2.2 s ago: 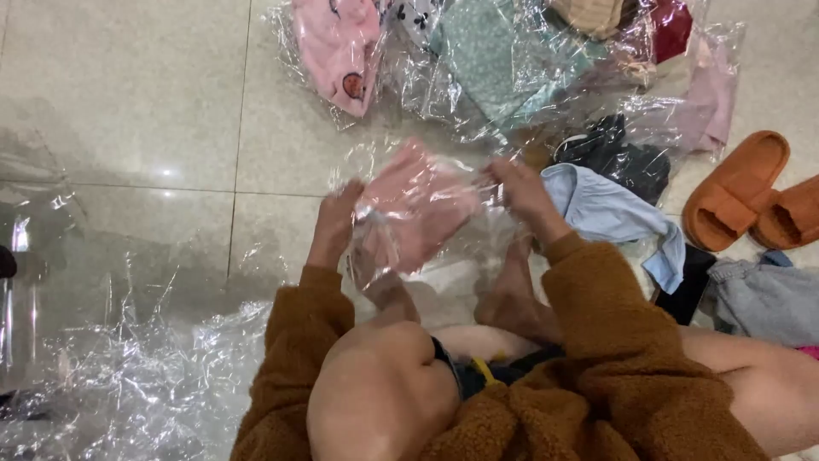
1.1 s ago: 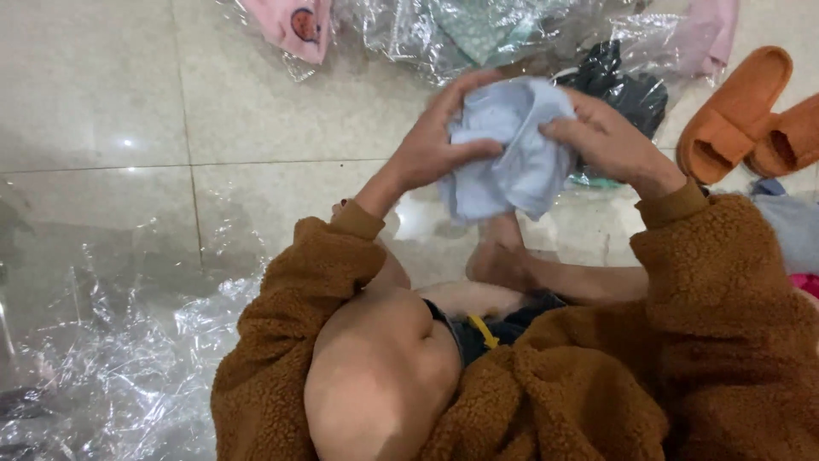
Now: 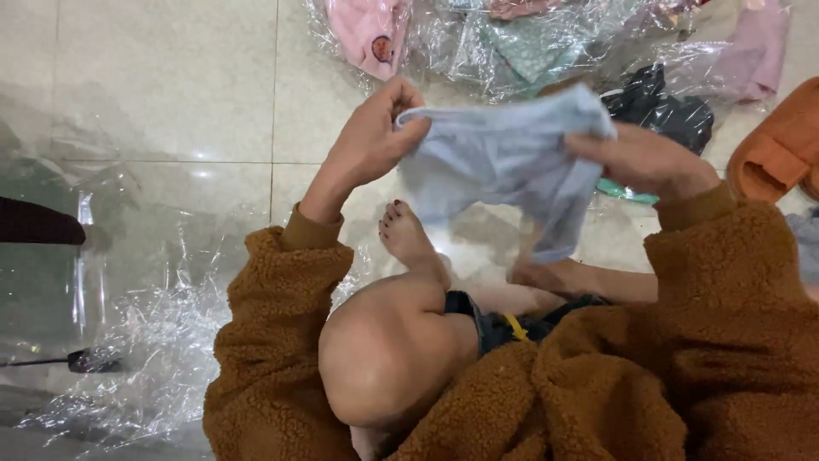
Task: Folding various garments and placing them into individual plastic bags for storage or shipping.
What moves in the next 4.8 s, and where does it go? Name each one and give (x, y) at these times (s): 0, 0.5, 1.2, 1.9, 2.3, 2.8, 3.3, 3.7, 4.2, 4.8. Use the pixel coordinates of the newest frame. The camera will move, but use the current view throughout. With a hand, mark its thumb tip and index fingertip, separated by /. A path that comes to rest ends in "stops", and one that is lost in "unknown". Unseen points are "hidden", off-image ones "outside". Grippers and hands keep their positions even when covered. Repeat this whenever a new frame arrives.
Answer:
light blue baby pants: (505, 160) (479, 87) (470, 182) (490, 164) (420, 170) (432, 168) stops
clear plastic bag: hidden hidden hidden hidden hidden hidden (243, 351) (257, 332) (287, 304) (343, 252)
left hand: (423, 123)/(415, 120) (437, 90)/(461, 81) (394, 171)/(406, 176) (416, 179)/(395, 165) (376, 163)/(367, 149) (346, 219)/(301, 207) (178, 356)/(176, 361) (207, 304)/(206, 285) (250, 272)/(263, 293) (317, 228)/(308, 213)
right hand: (560, 134)/(550, 135) (472, 97)/(463, 108) (537, 156)/(530, 160) (552, 148)/(560, 147) (419, 187)/(418, 159) (432, 209)/(424, 184) (439, 207)/(427, 200) (360, 225)/(343, 212) (305, 257)/(307, 260) (325, 190)/(316, 192)

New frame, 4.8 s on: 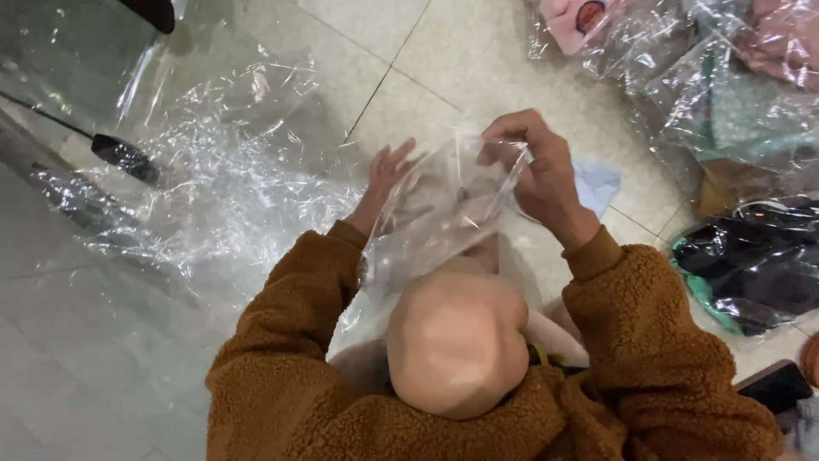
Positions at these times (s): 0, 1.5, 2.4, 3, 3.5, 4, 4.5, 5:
light blue baby pants: (594, 186) (594, 186) (594, 186) (594, 186) (594, 186) (594, 186) (585, 171) (625, 203)
clear plastic bag: (442, 205) (570, 150) (589, 69) (474, 104) (466, 143) (460, 126) (463, 113) (473, 112)
left hand: (412, 159)/(414, 140) (406, 233)/(392, 223) outside (397, 101)/(406, 99) (479, 124)/(454, 93) (523, 154)/(523, 135) (500, 108)/(498, 102) (512, 123)/(521, 108)
right hand: (494, 140)/(485, 137) outside/(805, 15) outside (591, 135)/(580, 129) (583, 143)/(552, 142) (554, 151)/(538, 142) (576, 166)/(591, 143) (600, 198)/(624, 174)

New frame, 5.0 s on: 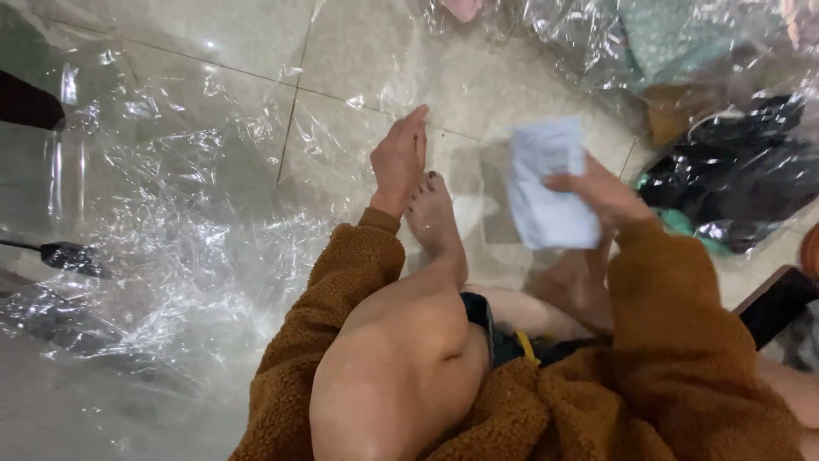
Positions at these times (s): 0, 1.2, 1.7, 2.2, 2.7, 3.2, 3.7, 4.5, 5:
light blue baby pants: (553, 183) (400, 130) (400, 130) (369, 121) (406, 161) (378, 115) (419, 152) (403, 145) (403, 145)
clear plastic bag: (377, 128) (398, 133) (402, 136) (369, 104) (436, 183) (395, 95) (448, 160) (424, 155) (424, 155)
left hand: (422, 126)/(424, 109) (393, 184)/(360, 151) (360, 196)/(320, 173) (264, 134)/(251, 97) (337, 231)/(357, 214) (173, 73)/(187, 31) (357, 179)/(371, 190) (350, 165)/(317, 143) (421, 168)/(405, 135)
right hand: (529, 182)/(553, 144) (459, 203)/(473, 184) (489, 137)/(487, 100) (491, 23)/(480, 33) (558, 190)/(558, 197) (578, 129)/(554, 153) (531, 152)/(533, 162) (430, 166)/(425, 137) (433, 159)/(438, 117)

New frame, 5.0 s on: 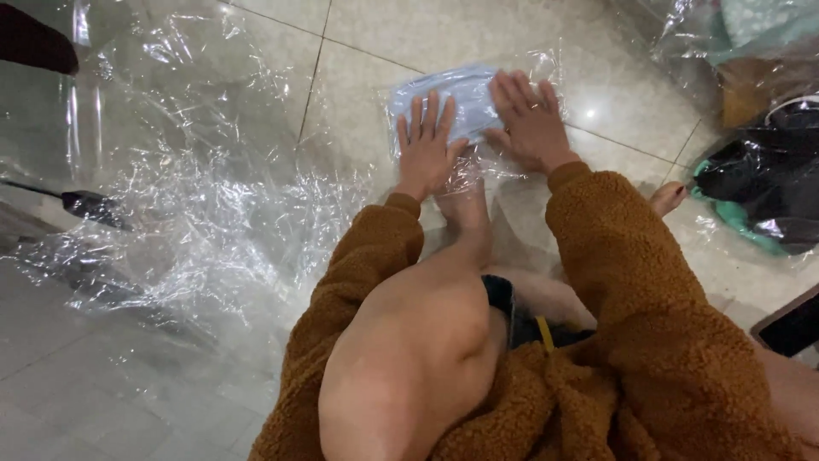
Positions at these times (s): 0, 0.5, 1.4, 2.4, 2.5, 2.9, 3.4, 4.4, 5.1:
dusty pink garment in clear bag: outside outside outside outside outside outside outside outside (702, 20)
light blue baby pants: (448, 109) (450, 102) (475, 106) outside stops
clear plastic bag: (471, 122) (475, 112) (487, 128) outside stops
mint green garment in clear bag: (765, 23) (765, 23) (765, 23) (765, 23) (765, 23) (765, 23) outside outside outside
left hand: (464, 138)/(449, 99) (450, 140)/(426, 104) (467, 120)/(468, 125) unknown
right hand: (481, 129)/(491, 80) (458, 138)/(465, 94) (536, 174)/(562, 124) outside outside outside outside outside (714, 168)/(797, 80)

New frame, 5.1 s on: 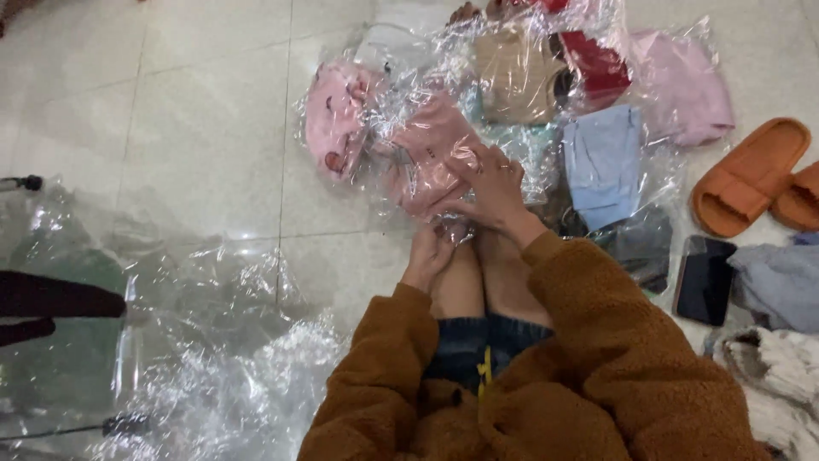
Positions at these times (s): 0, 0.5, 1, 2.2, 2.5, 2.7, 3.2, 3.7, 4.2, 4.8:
dusty pink garment in clear bag: (433, 154) (438, 174) (432, 177) (612, 206) (370, 256) stops
grey shorts with black logo: (778, 284) (778, 284) (778, 284) (778, 284) (778, 284) (778, 284) (778, 284) outside (546, 254) (464, 282)
left hand: (440, 213)/(445, 208) (436, 205)/(392, 175) (467, 227)/(441, 193) (544, 281)/(544, 244) (400, 317)/(377, 284) (497, 271)/(480, 233) (522, 280)/(518, 237) (553, 297)/(553, 264) (488, 259)/(490, 235) (395, 266)/(388, 240)
right hand: (442, 210)/(449, 162) (477, 225)/(476, 197) (608, 216)/(664, 211) (752, 345)/(772, 315) (539, 271)/(559, 237) (525, 270)/(544, 243) (804, 319)/outside outside (621, 275)/(585, 261) (565, 280)/(563, 290)

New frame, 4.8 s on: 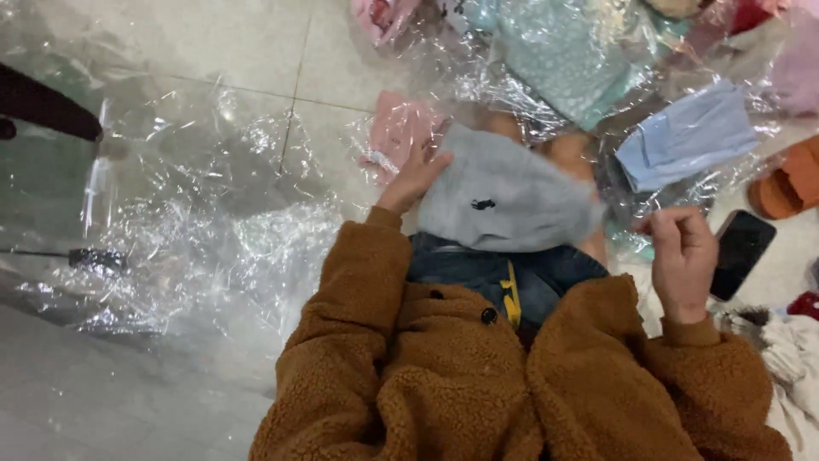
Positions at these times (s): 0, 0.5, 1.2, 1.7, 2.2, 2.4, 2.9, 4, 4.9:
grey shorts with black logo: (505, 195) (516, 190) (540, 182) (540, 182) (540, 182) (540, 182) (540, 182) (527, 159) (549, 188)
clear plastic bag: hidden hidden (247, 234) (274, 176) (344, 166) (368, 138) (407, 144) (450, 168) (494, 149)
left hand: (452, 152)/(445, 121) (464, 172)/(474, 152) (229, 226)/(231, 212) (299, 96)/(313, 72) (269, 154)/(262, 130) (369, 211)/(364, 208) (392, 201)/(290, 147) (399, 140)/(391, 128) (534, 197)/(541, 165)
right hand: (655, 210)/(646, 220) (536, 222)/(535, 179) (518, 211)/(517, 180) (372, 239)/(368, 185) (429, 143)/(431, 94) (435, 138)/(435, 95) (423, 64)/(405, 43) (536, 177)/(528, 127) (565, 168)/(548, 167)

